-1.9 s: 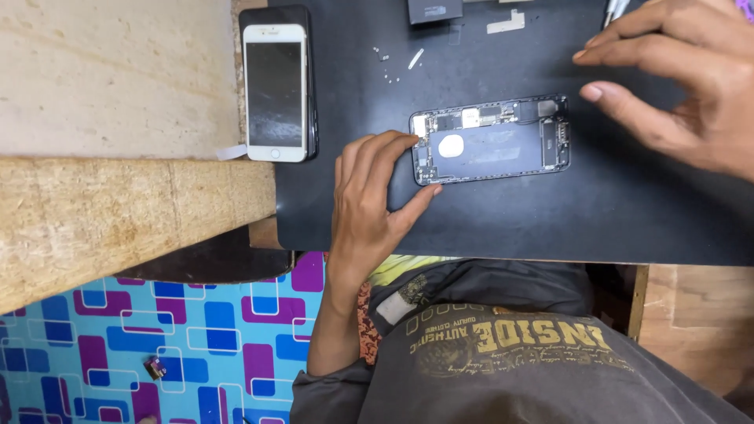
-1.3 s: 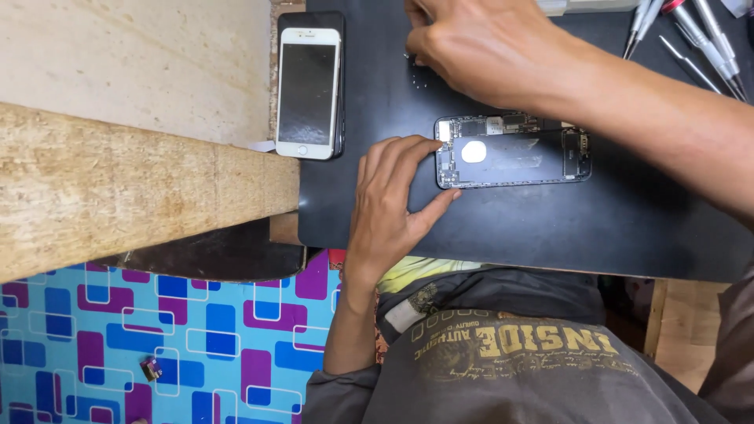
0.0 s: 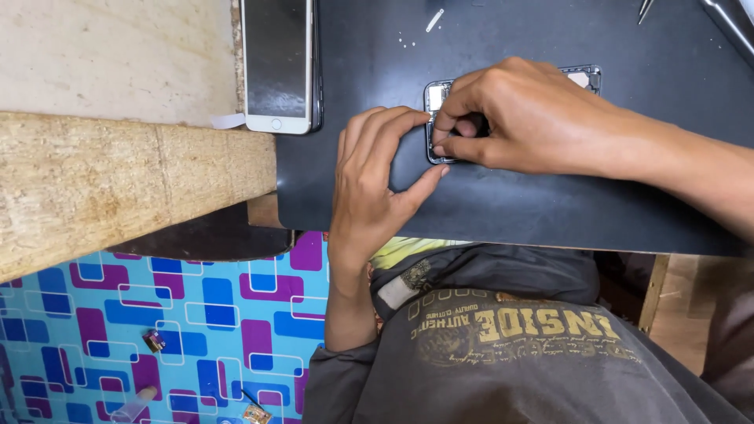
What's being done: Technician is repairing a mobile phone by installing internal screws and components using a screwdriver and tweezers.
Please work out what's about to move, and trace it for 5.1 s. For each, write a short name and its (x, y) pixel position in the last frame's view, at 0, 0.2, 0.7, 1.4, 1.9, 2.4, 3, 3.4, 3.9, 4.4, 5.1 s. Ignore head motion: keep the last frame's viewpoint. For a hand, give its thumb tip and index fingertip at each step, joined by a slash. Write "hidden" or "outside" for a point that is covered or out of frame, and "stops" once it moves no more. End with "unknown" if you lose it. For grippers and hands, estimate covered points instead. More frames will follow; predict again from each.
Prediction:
small metal bracket: hidden hidden (435, 136) (447, 147) (445, 147) (442, 146) hidden hidden hidden hidden hidden
left hand: (447, 162)/(427, 119) (448, 162)/(426, 119) (449, 160)/(428, 135) (442, 155)/(439, 146) (440, 157)/(442, 145) (437, 158)/(444, 146) (441, 154)/(441, 147) (440, 153)/(440, 148) (442, 157)/(442, 150) (441, 154)/(443, 147) (442, 154)/(436, 152)
right hand: (440, 146)/(451, 148) (442, 145)/(447, 147) (448, 135)/(443, 136) (469, 148)/(464, 139) (462, 153)/(454, 139) (464, 154)/(452, 140) (457, 147)/(443, 138) (454, 148)/(438, 140) (455, 139)/(439, 137) (448, 153)/(449, 131) (449, 147)/(451, 134)

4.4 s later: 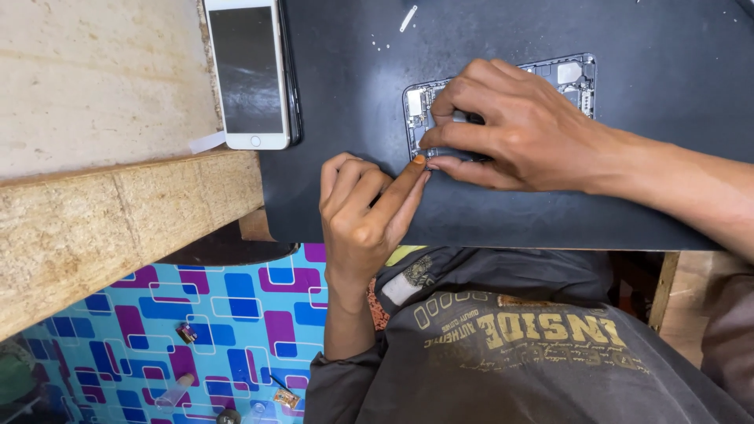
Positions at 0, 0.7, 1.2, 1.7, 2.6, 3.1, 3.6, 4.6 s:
left hand: (423, 165)/(423, 160) (423, 167)/(416, 165) (424, 168)/(419, 163) (427, 166)/(419, 163) (445, 176)/(422, 161) (439, 171)/(423, 156) (438, 173)/(422, 160) (432, 172)/(415, 163)
right hand: (431, 164)/(431, 140) (431, 157)/(433, 142) (425, 157)/(432, 140) (431, 155)/(425, 144) outside/(685, 1) unknown

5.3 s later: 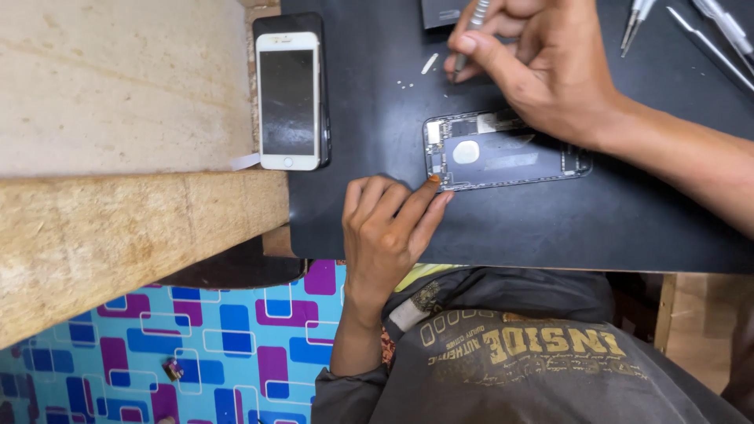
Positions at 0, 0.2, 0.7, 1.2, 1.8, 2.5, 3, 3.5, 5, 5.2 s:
silver precision screwdriver with red cap: (475, 24) (552, 23) (580, 27) (575, 25) (574, 26) (580, 34) (564, 64) (514, 149) (493, 164) (494, 164)
tiny screw: (462, 83) (477, 84) (521, 89) (523, 83) (521, 83) (514, 88) (460, 107) hidden hidden hidden
right hand: (457, 37)/(460, 46) (528, 32)/(572, 6) (570, 22)/outside (563, 24)/(616, 8) (562, 26)/(615, 7) (575, 22)/(650, 6) (545, 71)/(592, 39) (509, 159)/(502, 142) (493, 178)/(482, 163) (491, 177)/(481, 162)

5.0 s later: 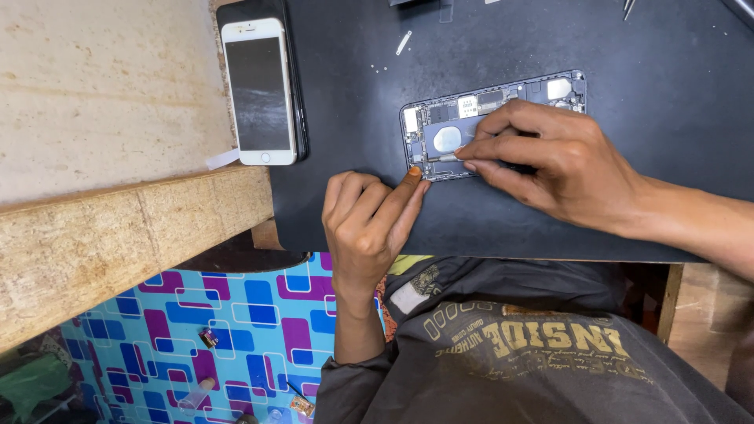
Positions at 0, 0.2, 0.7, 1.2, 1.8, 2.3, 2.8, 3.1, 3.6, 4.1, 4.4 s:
silver precision screwdriver with red cap: (471, 154) (472, 155) (466, 153) (477, 154) (475, 155) (474, 154) (466, 151) (472, 150) (596, 49) (569, 32) (508, 19)
right hand: (471, 169)/(459, 153) (470, 169)/(458, 152) (461, 165)/(456, 147) (468, 162)/(476, 147) (465, 163)/(481, 146) (466, 160)/(485, 149) (458, 164)/(470, 145) (466, 160)/(471, 140) (566, 54)/(558, 42) (534, 58)/(548, 38) (478, 43)/(497, 22)

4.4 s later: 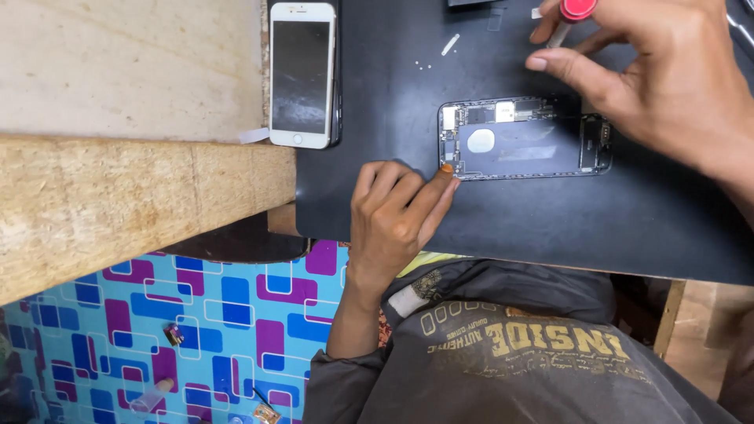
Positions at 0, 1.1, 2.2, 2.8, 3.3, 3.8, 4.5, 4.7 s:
silver precision screwdriver with red cap: (561, 32) (458, 5) (574, 9) (567, 13) (570, 14) (498, 129) (485, 140) (484, 141)
tiny screw: (417, 62) (415, 60) (506, 69) (502, 71) (504, 70) hidden hidden hidden
right hand: (529, 51)/(549, 34) (442, 15)/outside (554, 17)/outside (550, 19)/outside (552, 18)/outside (482, 146)/(528, 97) (473, 158)/(499, 112) (472, 159)/(496, 115)

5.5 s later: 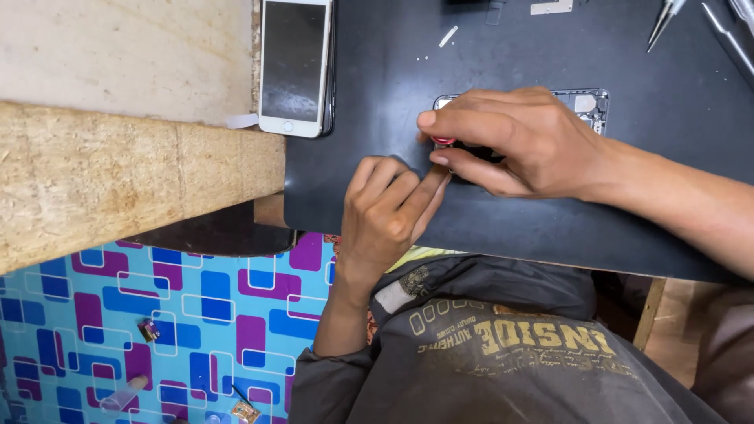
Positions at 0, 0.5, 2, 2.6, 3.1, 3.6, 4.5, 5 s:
silver precision screwdriver with red cap: (442, 144) (451, 145) (470, 120) (535, 26) (502, 14) (486, 20) (509, 15) (506, 15)
tiny screw: (418, 59) (418, 59) (418, 59) (418, 59) (418, 59) (420, 56) (457, 74) (456, 70)
left hand: (445, 170)/(443, 169) (445, 172)/(444, 169) (450, 173)/(448, 162) (467, 180)/(458, 161) (462, 179)/(456, 157) (459, 179)/(452, 156) (453, 175)/(444, 156) (453, 174)/(445, 155)
right hand: (437, 153)/(430, 120) (441, 160)/(442, 120) (455, 137)/(479, 84) (518, 34)/outside (482, 25)/outside (472, 30)/(517, 1) outside outside

